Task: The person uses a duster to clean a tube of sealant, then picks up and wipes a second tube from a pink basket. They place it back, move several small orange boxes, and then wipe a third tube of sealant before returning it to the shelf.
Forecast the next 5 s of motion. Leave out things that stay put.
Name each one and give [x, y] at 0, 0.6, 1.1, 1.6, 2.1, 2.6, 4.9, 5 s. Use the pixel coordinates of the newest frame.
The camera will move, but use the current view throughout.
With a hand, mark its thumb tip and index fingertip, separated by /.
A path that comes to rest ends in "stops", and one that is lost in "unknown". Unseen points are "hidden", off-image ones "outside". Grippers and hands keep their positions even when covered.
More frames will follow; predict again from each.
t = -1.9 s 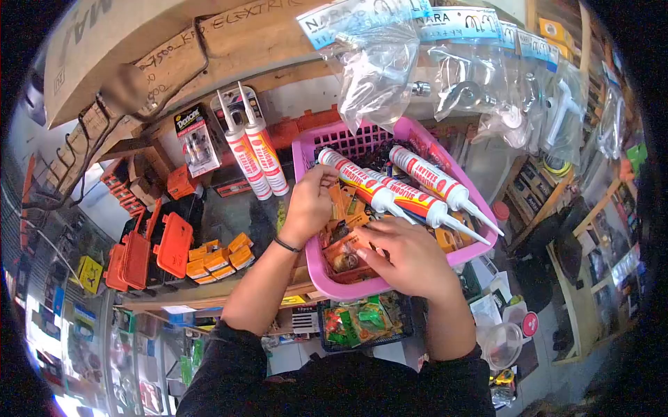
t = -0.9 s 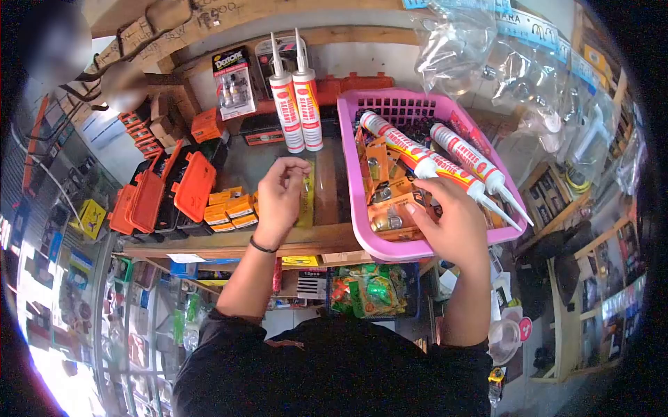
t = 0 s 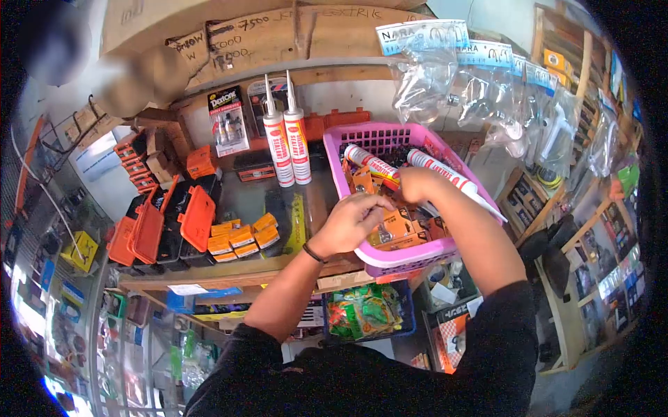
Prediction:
white and red silicone sealant tube: [380, 170] [411, 168] [393, 297] [295, 335] [230, 349] [234, 332] [299, 232] [306, 238]
black feather duster with pink handle: [277, 300] [277, 300] [277, 300] [277, 300] [277, 302] [289, 304] [325, 262] [315, 267]
left hand: [381, 214]/[386, 210] [339, 250]/[347, 235] [241, 319]/[248, 313] [266, 360]/[277, 330] [215, 365]/[213, 344] [219, 349]/[217, 331] [276, 218]/[301, 211] [278, 225]/[301, 217]
right hand: [407, 195]/[406, 188] [424, 183]/[443, 170] [422, 337]/[457, 292] [263, 329]/[257, 317] [282, 309]/[289, 323] [301, 327]/[302, 332] [348, 330]/[352, 340] [348, 330]/[352, 341]

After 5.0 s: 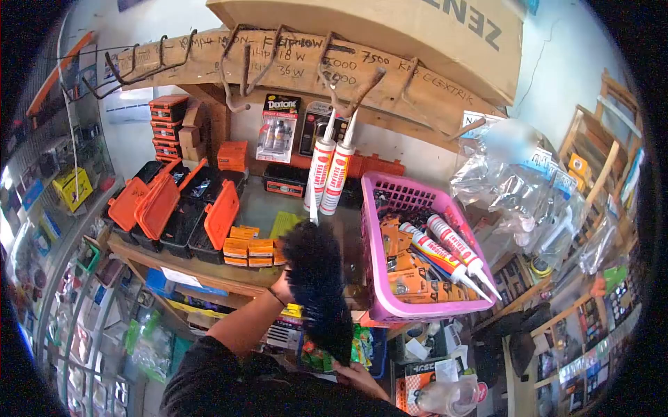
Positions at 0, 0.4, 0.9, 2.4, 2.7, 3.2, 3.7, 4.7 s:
black feather duster with pink handle: [322, 297] [349, 287] [335, 295] [327, 298] [313, 304] [342, 292] [323, 299] [346, 287]

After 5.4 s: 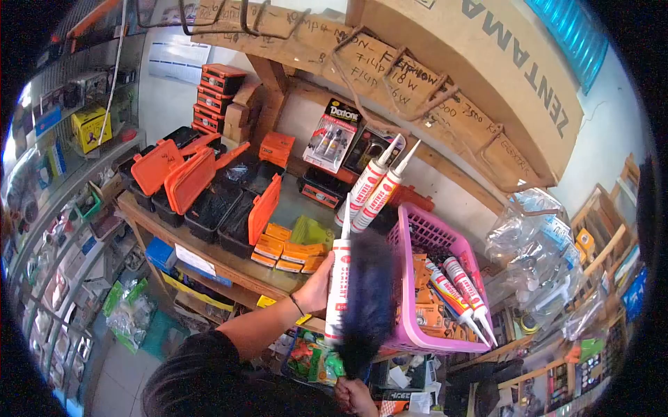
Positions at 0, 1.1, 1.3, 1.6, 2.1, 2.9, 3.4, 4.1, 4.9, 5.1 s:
black feather duster with pink handle: [366, 308] [363, 305] [338, 315] [348, 312] [363, 304] [373, 303] [343, 307] [362, 314] [366, 309] [341, 312]
left hand: [333, 253]/[358, 262] [334, 257]/[354, 265] [337, 262]/[357, 267] [330, 255]/[354, 260] [330, 256]/[352, 260] [327, 253]/[350, 256] [332, 257]/[355, 264] [344, 263]/[362, 271] stops
right hand: [343, 378]/[347, 391] [348, 379]/[350, 393] [354, 384]/[359, 394] [359, 385]/[361, 392] [362, 372]/[363, 382] [361, 377]/[361, 385] [339, 383]/[340, 393] [327, 380]/[331, 392] [330, 376]/[331, 389] [333, 379]/[334, 392]

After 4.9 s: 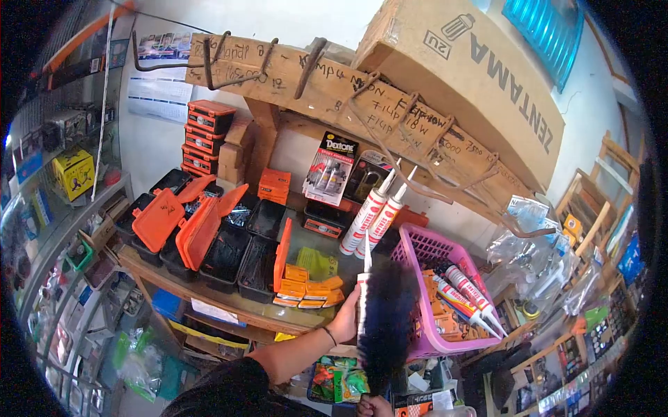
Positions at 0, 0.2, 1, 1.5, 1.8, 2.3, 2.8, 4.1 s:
black feather duster with pink handle: [387, 329] [364, 336] [358, 337] [378, 333] [378, 334] [385, 332] [375, 334] [365, 337]

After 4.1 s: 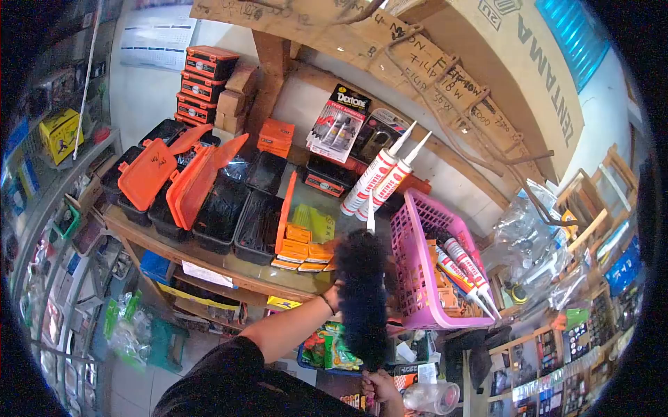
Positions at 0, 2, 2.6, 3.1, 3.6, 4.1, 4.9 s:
black feather duster with pink handle: [363, 304] [381, 294] [393, 306] [390, 305] [347, 302] [341, 312] [365, 304]
left hand: [366, 267]/[383, 272] [369, 254]/[389, 258] [370, 249]/[387, 257] [367, 248]/[383, 257] [358, 266]/[372, 267] [364, 248]/[391, 265] [362, 248]/[385, 256]
right hand: [365, 372]/[370, 382] [376, 364]/[380, 374] [376, 368]/[378, 380] [383, 364]/[378, 379] [362, 379]/[352, 373] [368, 360]/[362, 357] [376, 350]/[367, 350]

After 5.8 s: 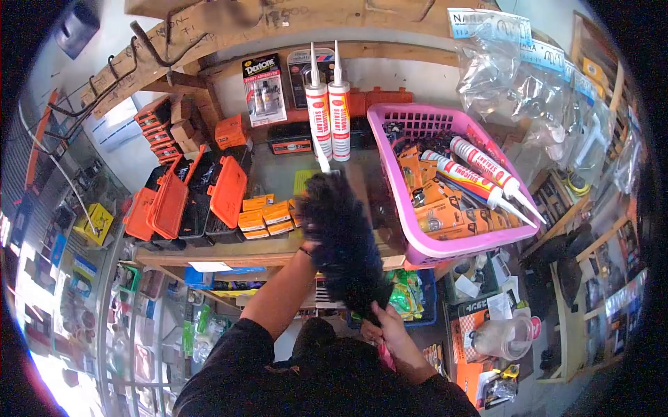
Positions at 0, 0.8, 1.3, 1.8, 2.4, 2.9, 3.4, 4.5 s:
black feather duster with pink handle: [345, 252] [332, 264] [365, 246] [373, 242] [327, 261] [352, 250] [372, 245] [368, 240]

